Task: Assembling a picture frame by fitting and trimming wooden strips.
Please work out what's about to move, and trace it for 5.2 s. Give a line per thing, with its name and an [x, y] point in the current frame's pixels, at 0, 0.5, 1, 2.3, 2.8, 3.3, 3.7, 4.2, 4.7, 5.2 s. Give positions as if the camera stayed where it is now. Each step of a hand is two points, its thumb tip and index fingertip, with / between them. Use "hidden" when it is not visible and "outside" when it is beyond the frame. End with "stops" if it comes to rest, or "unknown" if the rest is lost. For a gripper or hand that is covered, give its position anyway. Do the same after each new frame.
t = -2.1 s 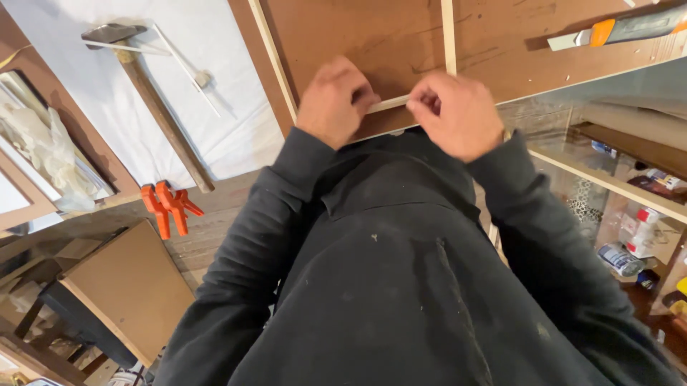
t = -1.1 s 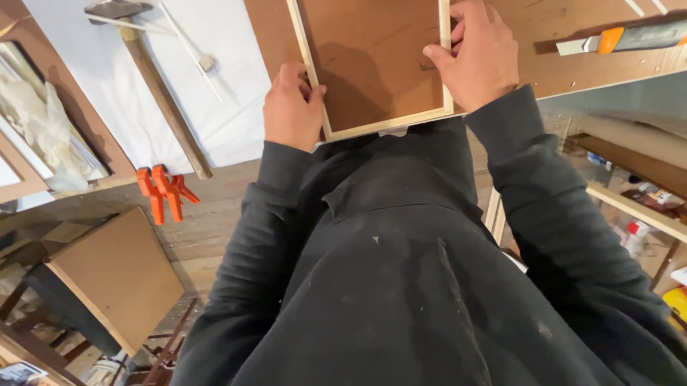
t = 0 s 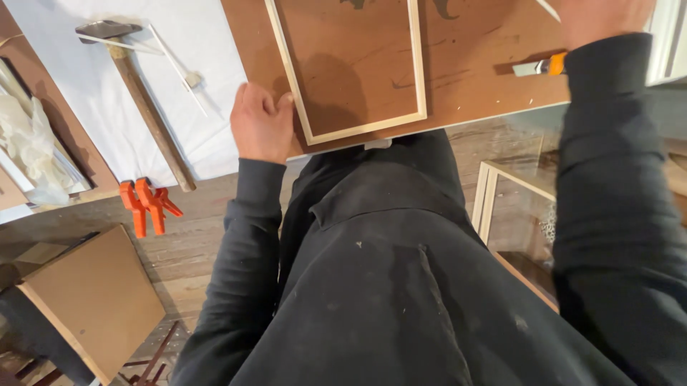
orange and black utility knife: [550, 65] [550, 65] [550, 65] [550, 65] [550, 65] [550, 65] [550, 65] [550, 65] [537, 71] [582, 63]
long thin white strip: hidden outside [414, 105] [385, 114] [401, 104] [408, 104] [407, 105] [401, 105] [419, 103] [422, 103]
left hand: [286, 96]/[265, 111] [311, 115]/[294, 145] [372, 107]/[375, 90] [283, 146]/[282, 120] [286, 136]/[293, 131] [286, 135]/[290, 133] [298, 133]/[294, 132] [373, 117]/[381, 102] [375, 120]/[383, 108] [380, 118]/[382, 108]
right hand: [568, 3]/[573, 12] outside [514, 103]/[512, 103] [381, 111]/[382, 109] [376, 107]/[377, 108] [406, 102]/[412, 99] [400, 103]/[407, 103] [401, 103]/[407, 102] [535, 72]/[532, 58] [574, 84]/[577, 71]

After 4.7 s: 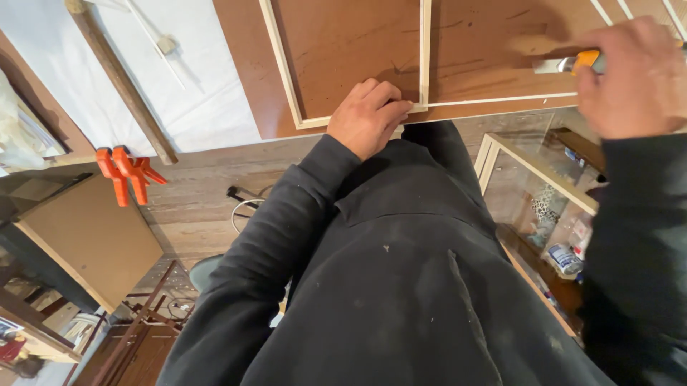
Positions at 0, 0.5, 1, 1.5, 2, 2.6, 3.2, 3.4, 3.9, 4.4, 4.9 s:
orange and black utility knife: [588, 63] [638, 52] [440, 138] [415, 137] stops
long thin white strip: [451, 103] [454, 104] [456, 106] [464, 97] stops
left hand: [399, 117]/[409, 105] [405, 116]/[409, 106] [405, 116]/[418, 95] stops
right hand: [590, 74]/[590, 58] [627, 82]/[634, 66] [435, 145]/[465, 126] [416, 148]/[436, 139] stops

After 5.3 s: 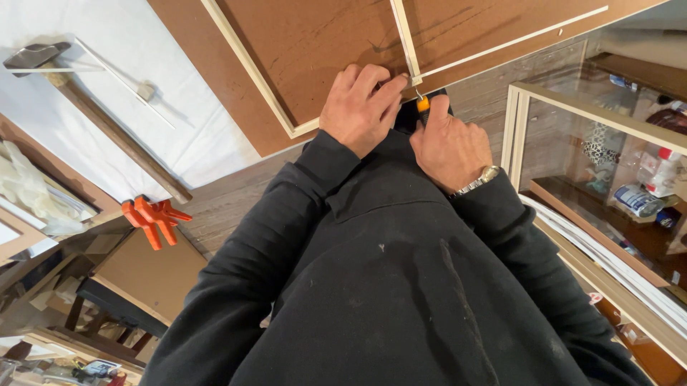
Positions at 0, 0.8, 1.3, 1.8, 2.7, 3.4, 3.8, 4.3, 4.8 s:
orange and black utility knife: [423, 108] [421, 110] [424, 118] [427, 123] [425, 128] [423, 129] [429, 134] [415, 129] [415, 128]
long thin white strip: [455, 64] [458, 62] [457, 60] [458, 63] [456, 61] [448, 65] [441, 69] stops
left hand: [395, 94]/[404, 76] [398, 91]/[402, 81] [398, 90]/[402, 79] [396, 93]/[401, 81] [394, 92]/[398, 77] [389, 96]/[391, 81] stops
right hand: [421, 126]/[441, 113] [419, 128]/[439, 116] [423, 136]/[443, 125] [424, 141]/[449, 128] [422, 148]/[448, 136] [426, 151]/[450, 139] [425, 150]/[451, 137] [417, 146]/[443, 135] [417, 145]/[442, 134]

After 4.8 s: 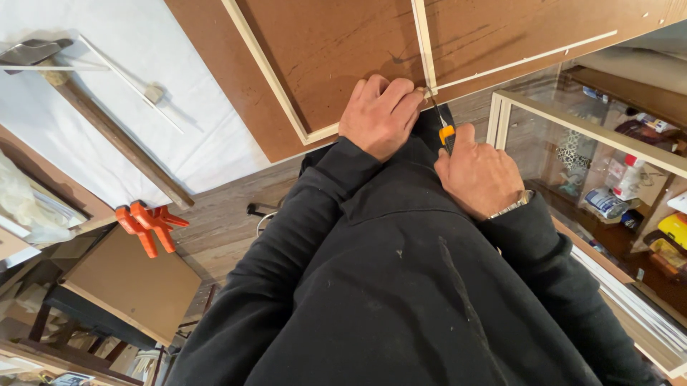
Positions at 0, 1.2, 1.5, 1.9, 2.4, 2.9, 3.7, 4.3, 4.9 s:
orange and black utility knife: [448, 137] [453, 131] [530, 85] [588, 43] outside outside stops
long thin white strip: [472, 77] [500, 68] [514, 43] [514, 43] [514, 43] [523, 37] outside stops
short white strip piece: hidden hidden hidden hidden [346, 127] [350, 128] [400, 116] [384, 122] [385, 119]
left hand: [417, 104]/[422, 92] [416, 106]/[419, 94] [421, 107]/[422, 96] [428, 107]/[423, 105] [416, 107]/[421, 93] [422, 109]/[426, 102] [365, 130]/[359, 119] [336, 143]/[337, 136] [340, 147]/[344, 141]
right hand: [441, 153]/[467, 143] [452, 148]/[479, 145] [510, 103]/[533, 89] [563, 54]/[584, 38] [622, 3]/outside [519, 45]/[522, 43] [443, 94]/[443, 90] [430, 97]/[432, 93] [430, 94]/[432, 89]

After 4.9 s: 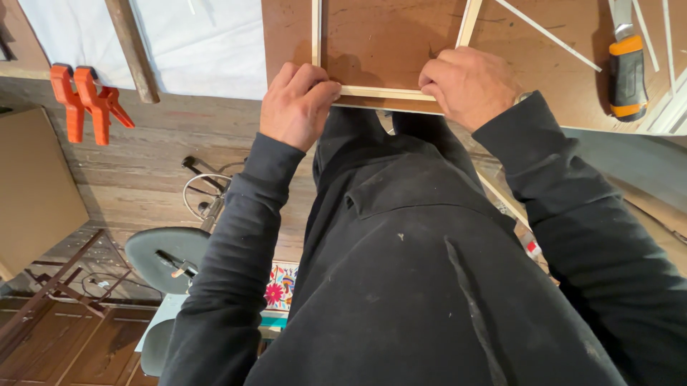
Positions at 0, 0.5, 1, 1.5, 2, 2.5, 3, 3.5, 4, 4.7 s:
short white strip piece: [381, 91] [379, 92] [379, 93] [378, 94] [380, 88] [381, 85] [365, 81] [377, 89] [329, 69] [337, 73]
left hand: [329, 97]/[336, 91] [334, 93]/[335, 88] [334, 93]/[334, 86] [335, 93]/[334, 88] [326, 87]/[337, 76] [304, 93]/[319, 58] [304, 79]/[311, 72] [304, 82]/[311, 75] [406, 92]/[416, 82] [417, 91]/[425, 87]
right hand: [427, 89]/[430, 85] [420, 100]/[425, 88] [418, 105]/[429, 93] [417, 103]/[432, 93] [419, 90]/[423, 82] [423, 82]/[426, 82] [401, 82]/[403, 83] [448, 97]/[444, 76] [450, 93]/[444, 76] [452, 91]/[448, 75]

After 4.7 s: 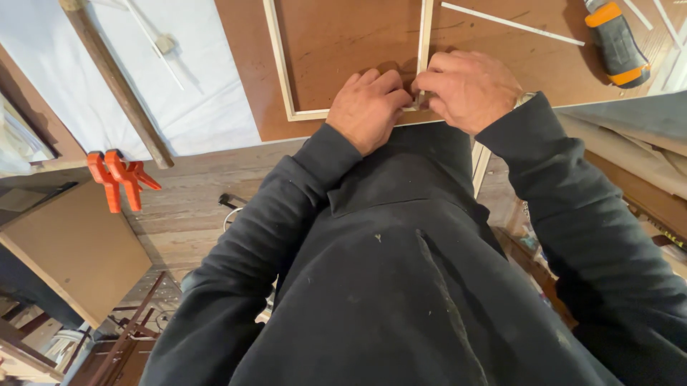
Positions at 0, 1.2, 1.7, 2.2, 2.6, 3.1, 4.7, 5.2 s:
light wooden picture frame: [350, 49] [350, 49] [350, 49] [350, 49] [350, 49] [350, 49] [365, 42] [368, 39]
long thin white strip: [513, 24] [513, 24] [492, 17] [527, 28] [565, 39] [492, 122] [531, 58] hidden
left hand: [399, 112]/[405, 105] [393, 111]/[391, 106] [394, 113]/[401, 106] [395, 113]/[403, 105] [395, 112]/[403, 105] [396, 116]/[403, 108] outside [354, 143]/[338, 116]
right hand: [432, 104]/[424, 91] [434, 60]/[449, 57] [515, 35]/[515, 21] unknown

